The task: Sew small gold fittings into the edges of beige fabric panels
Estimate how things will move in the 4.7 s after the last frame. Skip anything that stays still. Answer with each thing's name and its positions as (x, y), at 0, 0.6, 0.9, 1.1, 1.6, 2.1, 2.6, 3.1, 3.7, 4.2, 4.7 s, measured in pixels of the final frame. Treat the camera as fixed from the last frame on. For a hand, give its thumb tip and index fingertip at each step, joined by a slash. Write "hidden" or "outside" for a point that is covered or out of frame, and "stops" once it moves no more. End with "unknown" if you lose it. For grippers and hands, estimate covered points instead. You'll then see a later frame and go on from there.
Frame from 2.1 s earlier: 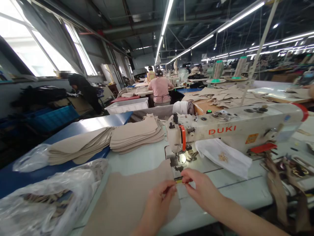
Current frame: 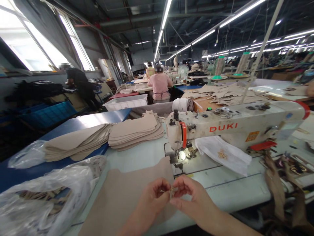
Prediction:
beige fabric panel: (129, 198) (129, 198) (129, 198) (129, 198) (129, 198) (129, 198) (137, 196) stops
small gold fitting: (172, 191) (172, 188) (174, 184) (175, 184) (174, 185) (173, 182) (171, 171) hidden hidden hidden hidden
small beige fabric tab: (171, 195) (174, 187) (176, 184) (177, 184) (177, 185) (177, 182) (173, 170) (173, 166) hidden hidden hidden
left hand: (172, 194)/(170, 195) (174, 190)/(169, 194) (177, 186)/(171, 189) (178, 187)/(170, 187) (177, 186)/(169, 187) (169, 176)/(168, 175) (169, 176)/(171, 165) (172, 168)/(174, 171) stops
right hand: (172, 201)/(172, 192) (179, 189)/(177, 194) (180, 186)/(180, 192) (180, 186)/(180, 192) (179, 188)/(177, 188) (182, 184)/(180, 187) (177, 172)/(177, 173) (174, 169)/(174, 170) (181, 173)/(180, 176) (179, 187)/(179, 186) (177, 188)/(176, 187)

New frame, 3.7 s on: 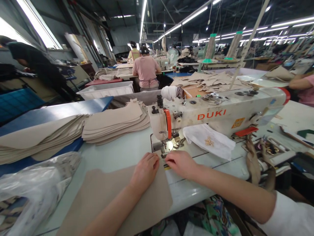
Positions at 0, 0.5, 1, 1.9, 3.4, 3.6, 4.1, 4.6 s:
beige fabric panel: (115, 197) (116, 196) (117, 195) (117, 194) (128, 176) (129, 174) (128, 174) (127, 181)
left hand: (158, 160)/(161, 163) (158, 160)/(161, 163) (159, 159)/(162, 162) (160, 159)/(162, 161) (165, 149)/(167, 149) (165, 148)/(168, 148) (165, 147)/(168, 149) (165, 151)/(168, 148)
right hand: (168, 164)/(167, 167) (166, 179)/(165, 177) (163, 180)/(162, 179) (163, 176)/(163, 174) (169, 157)/(167, 156) stops

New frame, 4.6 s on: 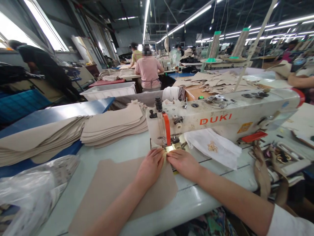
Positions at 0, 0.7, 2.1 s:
beige fabric panel: (124, 190) (124, 185) (113, 205)
left hand: (165, 156)/(168, 153) (163, 159)/(167, 154) (154, 175)/(160, 166)
right hand: (169, 163)/(167, 161) (168, 163)/(168, 162) (162, 180)/(161, 179)

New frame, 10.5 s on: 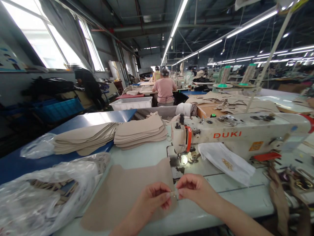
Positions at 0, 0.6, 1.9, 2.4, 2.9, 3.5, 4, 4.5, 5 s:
beige fabric panel: (132, 194) (132, 194) (132, 194) (132, 194) (132, 194) (132, 194) (132, 194) (135, 198) (135, 201)
small gold fitting: (176, 193) (173, 195) (171, 197) (168, 204) (168, 198) (169, 195) (171, 188) (169, 174) hidden
small beige fabric tab: (172, 194) (168, 196) (173, 195) (171, 203) (171, 198) (173, 194) (175, 188) (172, 174) (172, 172)
left hand: (174, 194)/(172, 197) (176, 194)/(171, 195) (171, 201)/(166, 203) (167, 208)/(164, 212) (168, 200)/(166, 198) (171, 198)/(173, 201) (170, 183)/(172, 187) (168, 179)/(171, 168) (169, 176)/(172, 174)
right hand: (176, 195)/(177, 191) (172, 193)/(174, 193) (176, 199)/(179, 206) (172, 208)/(177, 207) (173, 200)/(174, 202) (175, 198)/(173, 197) (180, 192)/(178, 197) (175, 177)/(175, 178) (173, 176)/(174, 176)

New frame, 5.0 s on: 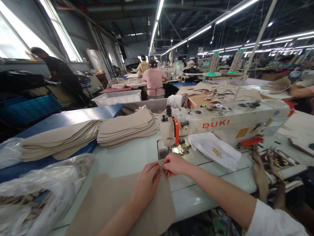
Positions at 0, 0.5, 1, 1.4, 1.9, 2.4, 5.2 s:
beige fabric panel: (122, 203) (122, 203) (122, 203) (122, 203) (121, 203) (122, 202) (122, 184)
right hand: (164, 170)/(164, 171) (164, 169)/(164, 170) (173, 178)/(172, 181) (168, 174)/(168, 173) (168, 174)/(168, 173) (177, 190)/(173, 187) unknown

